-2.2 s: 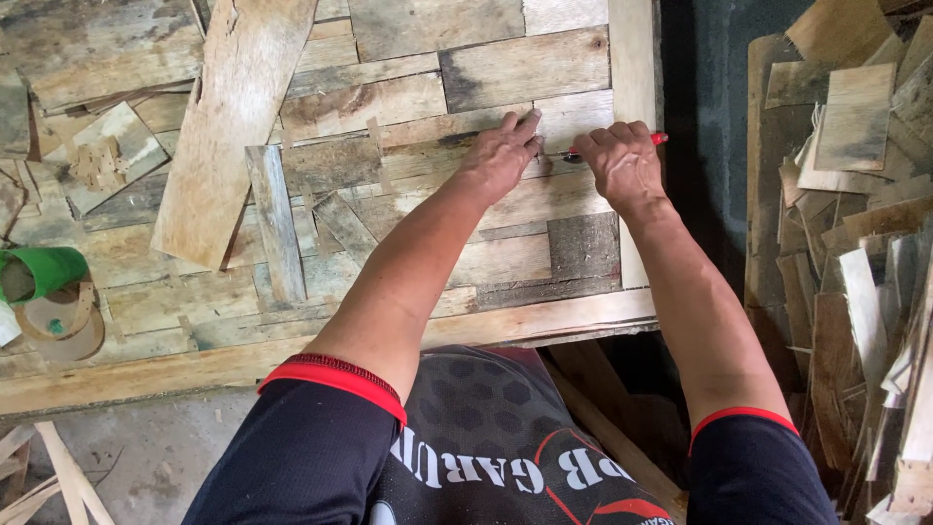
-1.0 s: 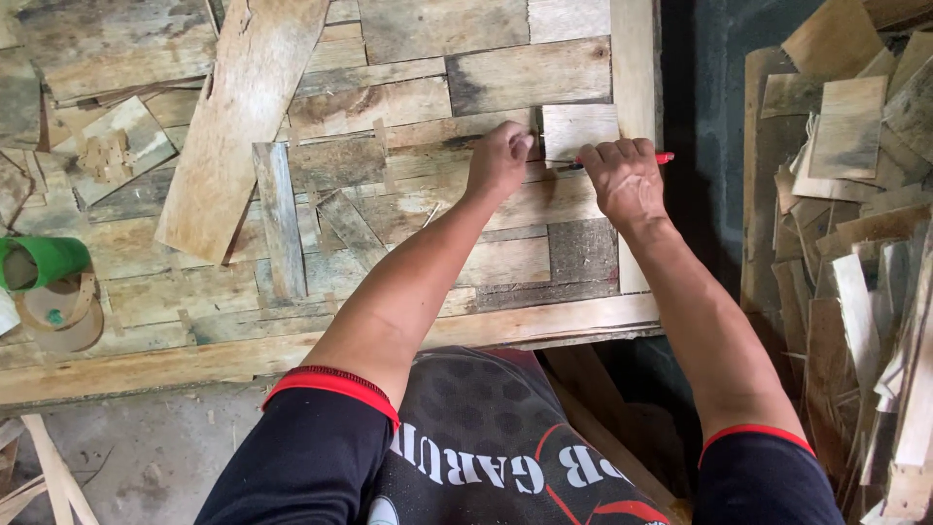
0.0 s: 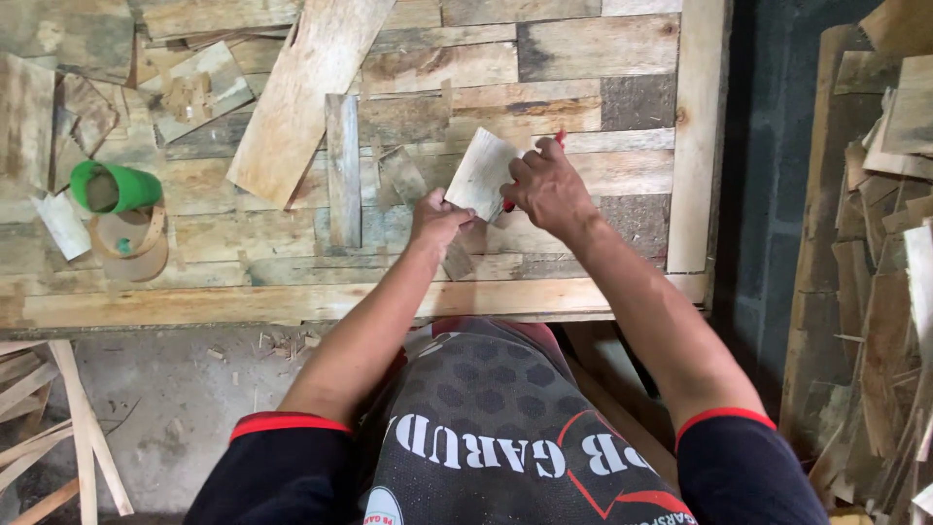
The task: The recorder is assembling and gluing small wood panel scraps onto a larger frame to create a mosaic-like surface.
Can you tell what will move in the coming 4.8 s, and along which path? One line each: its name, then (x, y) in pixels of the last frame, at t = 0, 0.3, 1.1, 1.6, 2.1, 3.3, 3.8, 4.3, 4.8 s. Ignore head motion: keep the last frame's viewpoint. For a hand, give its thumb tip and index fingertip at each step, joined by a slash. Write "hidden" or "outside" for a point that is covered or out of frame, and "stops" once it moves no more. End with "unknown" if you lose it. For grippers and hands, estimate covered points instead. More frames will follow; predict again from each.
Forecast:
red utility knife: (531, 178) (511, 159) (499, 149) (511, 136) (486, 176) (488, 170) (488, 169) (492, 166) (483, 178)
small pale rectangular wood piece: (483, 174) (473, 171) (469, 163) (470, 163) (465, 161) (465, 156) stops
left hand: (474, 211)/(467, 197) (460, 212)/(451, 209) (470, 229)/(482, 203) (465, 232)/(479, 199) (456, 226)/(479, 201) (460, 219)/(475, 197) (464, 219)/(476, 197) (458, 217)/(477, 196) (450, 218)/(480, 195)
right hand: (524, 191)/(517, 196) (515, 177)/(519, 185) (502, 158)/(519, 162) (533, 153)/(514, 141) (493, 186)/(501, 147) (485, 196)/(508, 146) (492, 191)/(505, 144) (505, 189)/(512, 146) (486, 198)/(503, 156)

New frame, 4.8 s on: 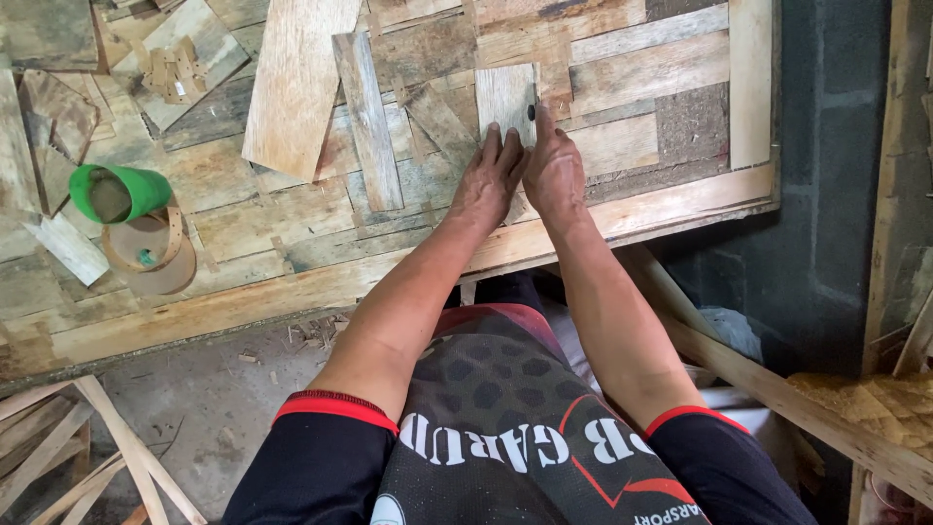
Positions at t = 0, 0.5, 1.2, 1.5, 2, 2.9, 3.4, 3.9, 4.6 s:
red utility knife: (536, 125) (537, 143) (541, 170) (540, 178) (553, 207) (569, 233) stops
small pale rectangular wood piece: (506, 105) (506, 106) (506, 112) (504, 112) (505, 109) (511, 107) (614, 67) (691, 34) (685, 31)
left hand: (497, 178)/(527, 148) (502, 179)/(530, 149) (506, 184)/(525, 151) (500, 183)/(524, 149) (485, 159)/(514, 119) (481, 91)/(479, 80) (563, 97)/(547, 88) (616, 86)/(630, 47) (613, 78)/(634, 41)
right hand: (533, 150)/(547, 102) (550, 170)/(549, 127) (553, 192)/(548, 152) (554, 202)/(545, 160) (557, 221)/(557, 206) (551, 145)/(566, 123) (653, 85)/(661, 65) (725, 48)/(742, 21) (715, 47)/(732, 23)

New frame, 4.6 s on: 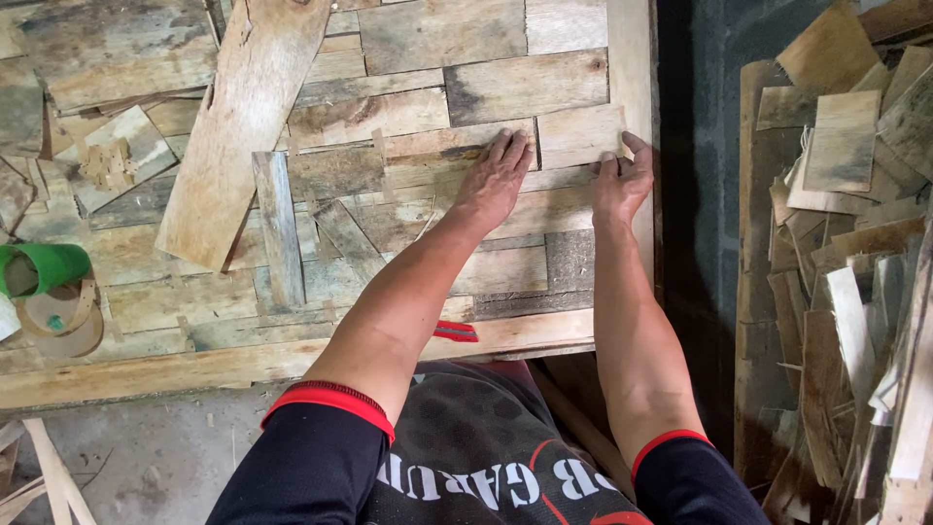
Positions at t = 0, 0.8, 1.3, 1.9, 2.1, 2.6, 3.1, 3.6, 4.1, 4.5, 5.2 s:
small pale rectangular wood piece: (580, 136) (574, 137) (573, 139) (572, 142) (569, 145) (563, 144) (561, 146) (566, 141) stops
left hand: (508, 175)/(530, 141) (512, 175)/(534, 145) (509, 176)/(532, 146) (502, 174)/(532, 152) (508, 182)/(534, 160) (512, 186)/(535, 154) (510, 171)/(534, 148) (526, 174)/(537, 145) (531, 166)/(538, 138) (524, 165)/(538, 138) (521, 166)/(541, 137)
right hand: (607, 154)/(624, 134) (604, 165)/(617, 143) (593, 167)/(608, 144) (588, 169)/(603, 145) (583, 174)/(598, 146) (584, 171)/(599, 116) (589, 169)/(589, 121) (586, 172)/(595, 116) (586, 170)/(598, 114) (592, 167)/(601, 108) (590, 163)/(608, 94)

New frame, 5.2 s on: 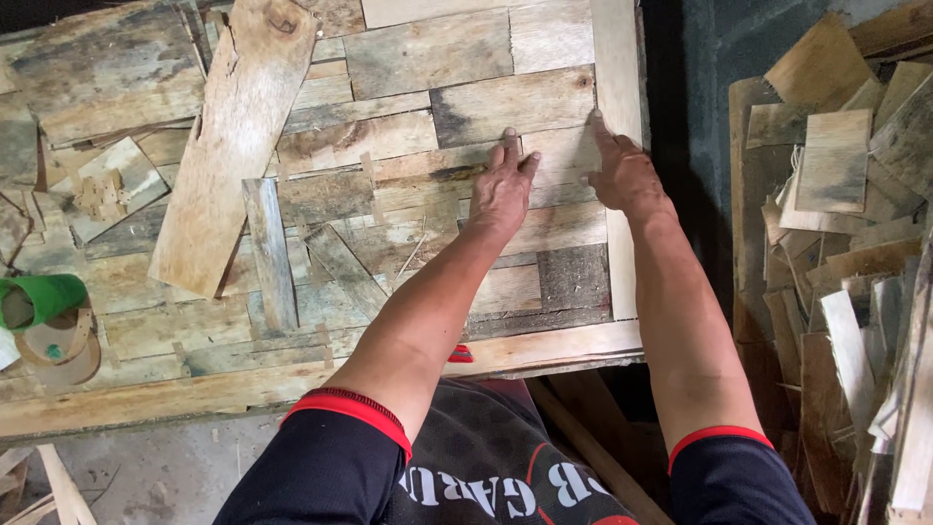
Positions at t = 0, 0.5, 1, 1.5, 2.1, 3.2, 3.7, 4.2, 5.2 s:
narrow wood offcut: hidden hidden hidden (460, 249) (448, 235) (442, 189) (410, 246) (405, 238) (395, 225)
long wide wood veneer plank: (233, 147) (233, 147) (233, 147) (233, 147) (233, 147) (233, 147) (233, 147) (233, 147) (224, 177)
left hand: (516, 183)/(536, 154) (516, 184)/(538, 152) (470, 199)/(502, 155) (354, 323)/(344, 299) (282, 375)/(271, 358) (241, 403)/(226, 389) (271, 357)/(259, 341) (307, 312)/(260, 283) (226, 283)/(171, 265)
right hand: (584, 180)/(601, 112) (591, 182)/(600, 121) (596, 180)/(618, 116) (587, 184)/(599, 155) (455, 237)/(463, 230) (448, 189)/(459, 184) (427, 238)/(433, 224) (427, 219)/(423, 214) (425, 217)/(426, 205)

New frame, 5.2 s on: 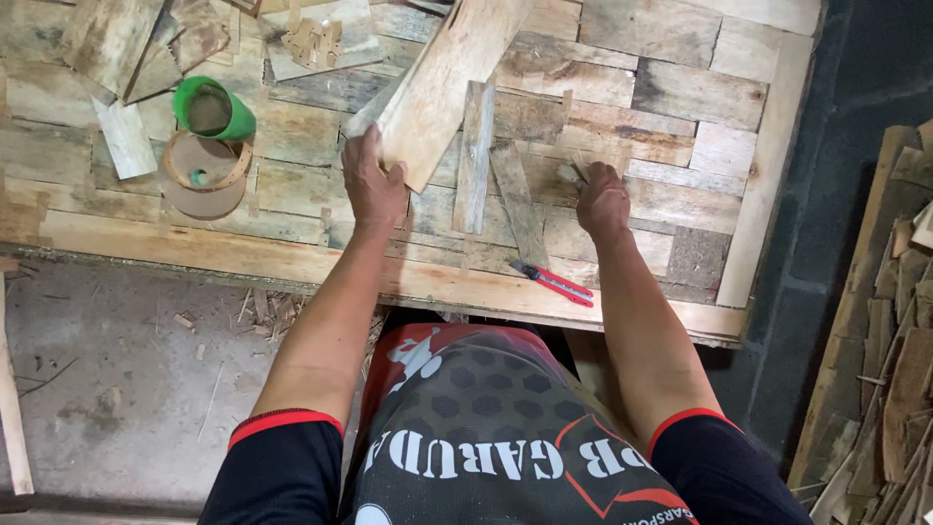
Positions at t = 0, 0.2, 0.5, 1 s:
narrow wood offcut: (580, 174) (585, 171) (510, 212) (370, 292)
long wide wood veneer plank: (455, 76) (466, 81) (477, 81) (477, 81)
left hand: (403, 165)/(374, 122) (411, 171)/(394, 138) (452, 190)/(443, 182) (352, 254)/(371, 250)
right hand: (587, 183)/(592, 174) (590, 180)/(591, 173) (536, 190)/(538, 190) (389, 298)/(364, 264)

